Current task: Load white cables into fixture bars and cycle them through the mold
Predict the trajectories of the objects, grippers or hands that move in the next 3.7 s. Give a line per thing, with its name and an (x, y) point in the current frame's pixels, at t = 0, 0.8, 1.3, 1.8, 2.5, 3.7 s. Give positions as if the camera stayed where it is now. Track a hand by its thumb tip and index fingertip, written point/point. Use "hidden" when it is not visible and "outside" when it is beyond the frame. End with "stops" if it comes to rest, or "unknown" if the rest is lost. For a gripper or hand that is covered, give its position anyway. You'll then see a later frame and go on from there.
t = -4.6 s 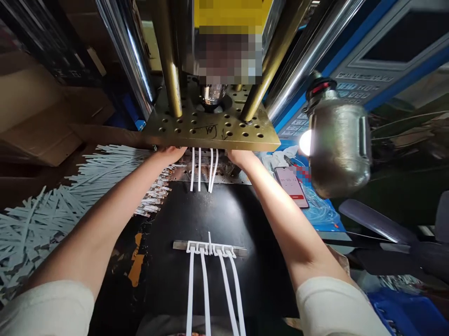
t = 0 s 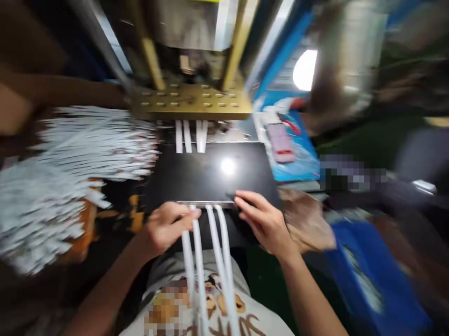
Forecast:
metal fixture bar: (205, 203) outside outside outside (186, 209) (192, 203)
bunch of white cables: hidden hidden hidden (171, 181) (234, 232) (223, 239)
right hand: (243, 207)/(235, 197) (122, 168)/(128, 172) unknown

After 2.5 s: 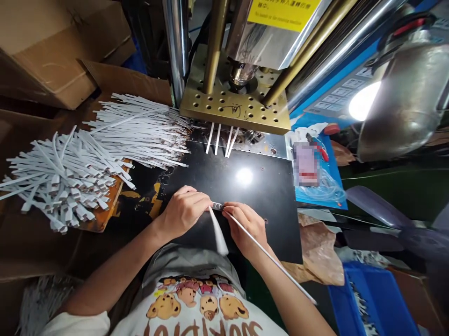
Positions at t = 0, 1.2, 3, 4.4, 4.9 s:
metal fixture bar: (218, 206) (212, 203) (205, 206) (198, 135) (223, 117)
bunch of white cables: (222, 140) (222, 140) hidden (226, 244) (226, 244)
bunch of white cables: (242, 243) (233, 246) (202, 240) (180, 174) (224, 136)
left hand: (211, 206)/(210, 211) (156, 144)/(160, 133) unknown
right hand: (227, 211)/(221, 213) (243, 206)/(239, 207) unknown

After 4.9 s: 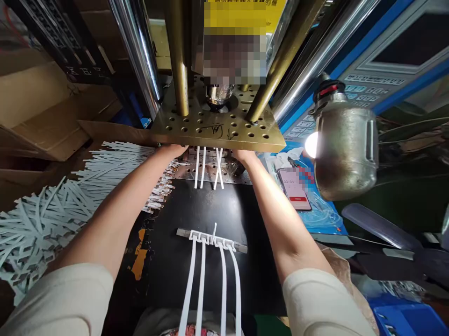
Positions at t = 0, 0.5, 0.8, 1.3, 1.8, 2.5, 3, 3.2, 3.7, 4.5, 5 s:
metal fixture bar: (212, 241) (212, 241) (212, 241) (212, 241) (212, 241) (212, 241) (212, 241) (212, 241) (209, 239) (213, 249) (211, 252)
bunch of white cables: (212, 289) (212, 289) (212, 289) (212, 289) (212, 289) (212, 289) (212, 289) (212, 289) (208, 321) (202, 331) (204, 320)
left hand: (193, 142)/(197, 131) (189, 148)/(201, 143) (197, 148)/(205, 140) (133, 291)/(150, 262) (125, 283)/(151, 258) (133, 278)/(152, 257) (135, 278)/(151, 256) (134, 282)/(151, 258) (181, 235)/(183, 234) (179, 243)/(185, 237) (204, 269)/(213, 266)
right hand: (230, 136)/(227, 132) (221, 144)/(216, 142) (219, 147)/(213, 141) (260, 300)/(252, 273) (270, 293)/(250, 270) (274, 291)/(253, 267) (274, 292)/(251, 268) (274, 292)/(253, 268) (235, 248)/(228, 245) unknown

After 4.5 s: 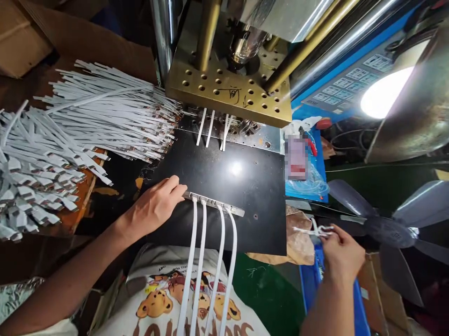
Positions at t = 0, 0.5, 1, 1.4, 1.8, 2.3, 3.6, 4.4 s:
bunch of white cables: (209, 266) (218, 261) outside outside hidden hidden hidden hidden
white cable: hidden hidden hidden hidden hidden (199, 149) (218, 267) (218, 267)
left hand: (181, 195)/(187, 190) (211, 218)/(220, 217) (13, 148)/(31, 161) outside (120, 149)/(124, 157) (106, 125)/(121, 119) (158, 148)/(160, 151) (185, 116)/(176, 110)

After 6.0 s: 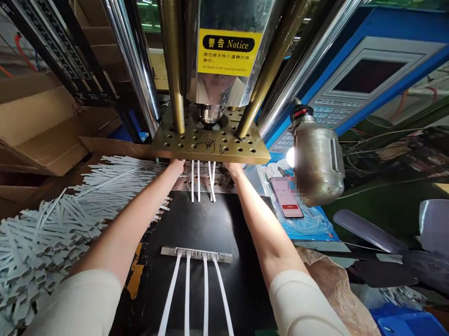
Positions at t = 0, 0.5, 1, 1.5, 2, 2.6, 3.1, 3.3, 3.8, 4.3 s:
metal fixture bar: hidden (227, 198) (243, 266) (187, 269) stops
metal fixture bar: (196, 255) (196, 255) (201, 209) (205, 172) hidden hidden (204, 156) (204, 156) hidden hidden
bunch of white cables: (203, 181) (239, 235) (280, 330) (215, 329) stops
white cable: (206, 294) (206, 294) (212, 240) (215, 211) (209, 180) (207, 180) (208, 185) stops
white cable: (187, 294) (187, 294) (196, 238) (200, 211) (199, 179) (198, 179) (199, 184) stops
white cable: (170, 294) (170, 294) (183, 242) (191, 210) (192, 179) (190, 179) (190, 184) stops
white cable: (224, 297) (224, 297) (225, 243) (226, 213) (216, 180) (214, 182) stops
white plastic runner: hidden (230, 191) (248, 261) (186, 264) stops
right hand: (210, 154)/(212, 147) (255, 191)/(255, 204) (273, 263)/(271, 267) (222, 178)/(217, 172) (222, 152)/(220, 146) (219, 169)/(213, 162) (265, 314)/(249, 287) (266, 309)/(249, 283) stops

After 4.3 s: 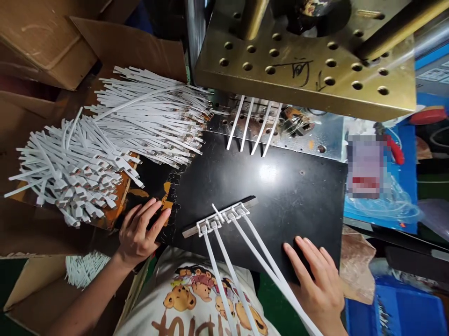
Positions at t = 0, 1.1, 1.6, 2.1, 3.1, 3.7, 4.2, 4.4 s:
metal fixture bar: (220, 217) (227, 208) (238, 208) (250, 212) (237, 210) stops
bunch of white cables: (246, 275) (244, 302) (252, 293) (170, 247) (23, 166) hidden hidden hidden
white cable: hidden hidden hidden hidden hidden (265, 155) (299, 303) (282, 313)
white cable: hidden hidden hidden hidden hidden hidden (191, 219) (194, 255)
white plastic runner: (219, 214) (232, 208) (330, 204) hidden hidden hidden hidden hidden
left hand: (159, 225)/(171, 210) (195, 211)/(205, 206) (210, 209)/(232, 205) unknown
right hand: (291, 267)/(289, 248) (260, 214)/(247, 213) (346, 199)/(339, 189) (306, 243)/(299, 227) (188, 154)/(188, 151) (269, 209)/(262, 207) (260, 233)/(250, 231) (261, 232)/(252, 231)

